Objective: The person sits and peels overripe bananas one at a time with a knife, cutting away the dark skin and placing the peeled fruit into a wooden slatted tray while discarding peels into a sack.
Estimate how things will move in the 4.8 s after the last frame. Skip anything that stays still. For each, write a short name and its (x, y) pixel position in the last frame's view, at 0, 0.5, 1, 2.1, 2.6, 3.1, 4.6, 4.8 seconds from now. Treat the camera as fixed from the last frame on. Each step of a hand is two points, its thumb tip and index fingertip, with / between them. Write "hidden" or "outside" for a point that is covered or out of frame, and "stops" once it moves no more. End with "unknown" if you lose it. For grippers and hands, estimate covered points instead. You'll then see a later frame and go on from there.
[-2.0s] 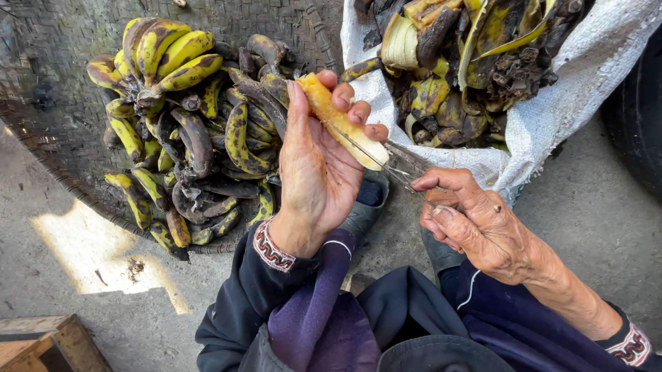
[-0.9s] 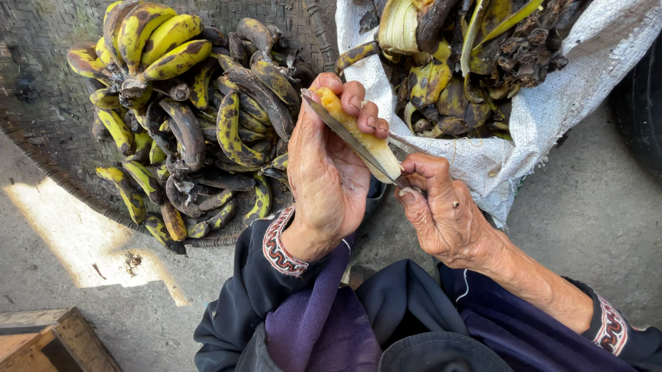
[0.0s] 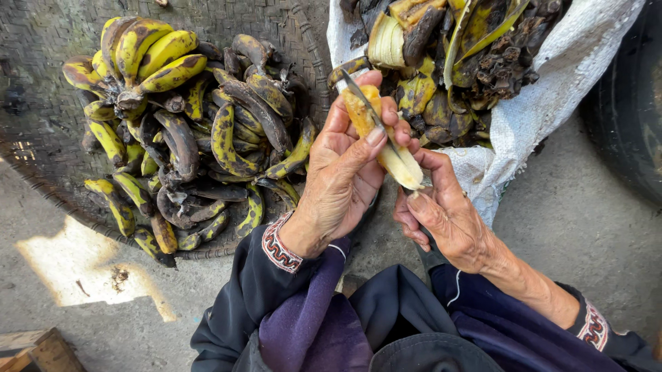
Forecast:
knife with dark handle: (385, 132) (438, 95) outside hidden hidden hidden (377, 173) (371, 163)
peeled yellow-orange banana: (381, 136) (394, 140) (519, 90) hidden hidden hidden hidden hidden
left hand: (380, 135)/(374, 79) (373, 144)/(379, 87) (366, 159)/(359, 92) (285, 196)/(272, 163) (281, 203)/(274, 171) (304, 191)/(291, 160) (386, 177)/(392, 160) (393, 181)/(393, 155)
right hand: (416, 197)/(407, 153) (404, 181)/(427, 134) (574, 110)/(565, 90) unknown

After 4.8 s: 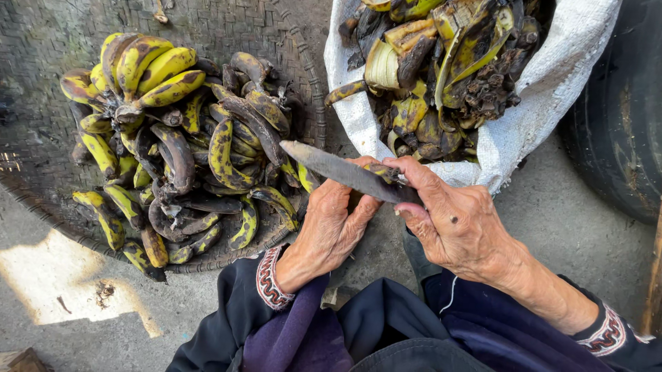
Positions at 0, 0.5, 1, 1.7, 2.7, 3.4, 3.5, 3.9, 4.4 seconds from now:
knife with dark handle: (362, 180) (412, 148) (558, 113) (433, 119) (547, 82) (373, 177) (367, 176) (356, 176) (352, 165)
small spotted yellow banana: (376, 174) (373, 187) (292, 117) (393, 148) (336, 134) (327, 128) (331, 131) (354, 155) (368, 173)
spotted yellow banana peel: hidden hidden hidden hidden (474, 79) (437, 81) stops
left hand: (382, 197)/(382, 172) (387, 206)/(372, 176) (252, 112)/(269, 85) (371, 137)/(383, 113) (352, 135)/(335, 90) (263, 99)/(300, 83) (265, 99)/(304, 88) (297, 112)/(336, 115) (322, 123)/(356, 133)
right hand: (401, 209)/(399, 160) (451, 187)/(413, 167) (533, 154)/(511, 136) (430, 169)/(427, 158) (505, 97)/(494, 92) (421, 214)/(408, 187) (419, 214)/(409, 188) (404, 206)/(401, 183) (397, 199)/(403, 177)

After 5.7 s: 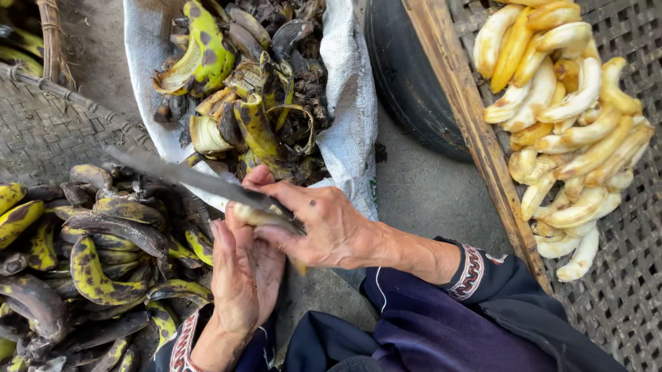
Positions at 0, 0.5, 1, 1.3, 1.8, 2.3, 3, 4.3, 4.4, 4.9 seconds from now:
knife with dark handle: (222, 188) (217, 204) (211, 218) (208, 227) (226, 222) (257, 188) hidden (275, 183) (279, 160) (230, 192)
curved brown-spotted yellow banana: (93, 277) (65, 280) (33, 282) (195, 261) (248, 239) (251, 234) (169, 203) (97, 217) (147, 210) (210, 207)
left hand: (217, 224)/(252, 172) (85, 252)/(51, 247) (69, 272)/(21, 259) (193, 246)/(188, 218) (262, 248)/(247, 224) (265, 246)/(245, 225) (169, 209)/(148, 181) (44, 235)/(47, 199) (93, 218)/(103, 184) (186, 208)/(194, 179)

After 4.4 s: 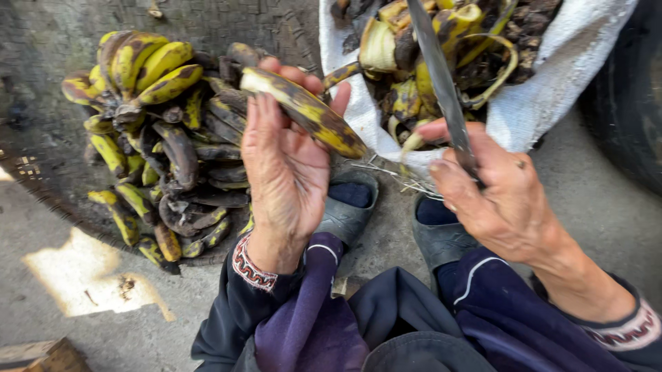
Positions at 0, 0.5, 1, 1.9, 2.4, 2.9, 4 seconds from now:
knife with dark handle: (449, 103) (377, 121) (494, 104) (473, 99) (546, 103) (420, 144) (345, 187)
curved brown-spotted yellow banana: (303, 111) (357, 130) (371, 145) (391, 161) (380, 176) (318, 131) (342, 163)
yellow brown-blotched banana peel: hidden hidden hidden (427, 143) (426, 143) (507, 19) (507, 19)
left hand: (256, 100)/(271, 67) (334, 122)/(349, 93) (403, 179)/(377, 107) (394, 163)/(381, 98) (376, 165)/(384, 102) (263, 93)/(288, 70) (285, 113)/(312, 110)
right hand: (429, 171)/(423, 133) (405, 163)/(407, 147) (446, 164)/(439, 153) (426, 165)/(426, 154) (447, 154)/(483, 136) (436, 170)/(422, 136) (395, 209)/(389, 185)

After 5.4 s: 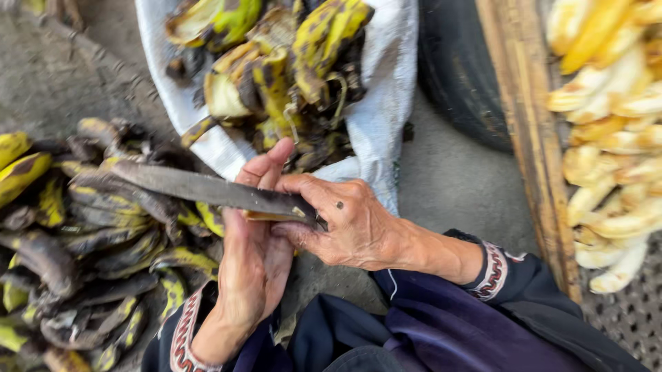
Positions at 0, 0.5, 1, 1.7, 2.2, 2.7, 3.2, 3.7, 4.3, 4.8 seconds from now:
knife with dark handle: (233, 194) hidden hidden (235, 206) (248, 156) (319, 128) (314, 160) (260, 159) (355, 93) (282, 122)
long blackened banana: (145, 198) (145, 198) (134, 187) (246, 188) (274, 182) (183, 186) (206, 158) (248, 165) (265, 177) (259, 190)
blackened banana peel: hidden hidden hidden hidden hidden hidden hidden hidden (307, 177) (234, 64)
left hand: (230, 207)/(262, 162) (142, 226)/(115, 209) (142, 212)/(159, 181) (251, 209)/(225, 169) (265, 200)/(248, 165) (148, 194)/(160, 161) (182, 155)/(175, 114) (249, 169)/(235, 127) (278, 183)/(258, 141) (222, 183)/(251, 128)
right hand: (291, 235)/(290, 187) (433, 120)/(430, 106) (405, 140)/(400, 126) (275, 223)/(251, 168) (295, 197)/(283, 164) (344, 162)/(329, 149) (282, 179)/(274, 138) (286, 173)/(285, 155) (338, 155)/(324, 152) (274, 166)/(271, 138)

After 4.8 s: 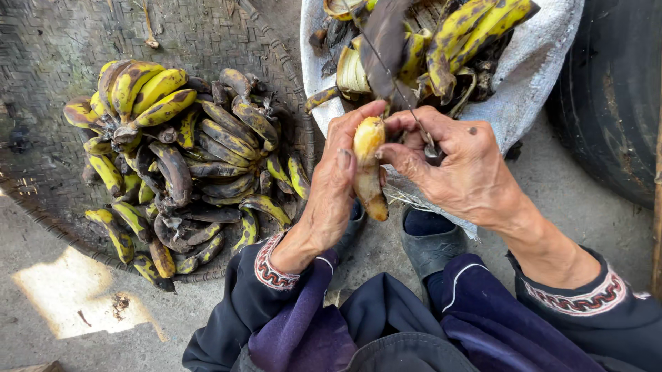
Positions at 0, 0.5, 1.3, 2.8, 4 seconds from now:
knife with dark handle: (410, 109) (476, 103) (353, 191) (333, 163) hidden
long blackened banana: (369, 167) (346, 160) (298, 141) (339, 176) hidden
blackened banana peel: (385, 43) (377, 64) stops
pale strip of banana peel: hidden (400, 152) (412, 88) stops
left hand: (347, 151)/(377, 108) (333, 133)/(344, 105) (231, 116)/(256, 90) (308, 147)/(319, 140) (240, 165)/(217, 140)
right hand: (388, 149)/(393, 122) (421, 150)/(420, 142) (403, 222)/(386, 192) (385, 195)/(377, 167) (528, 114)/(533, 84)

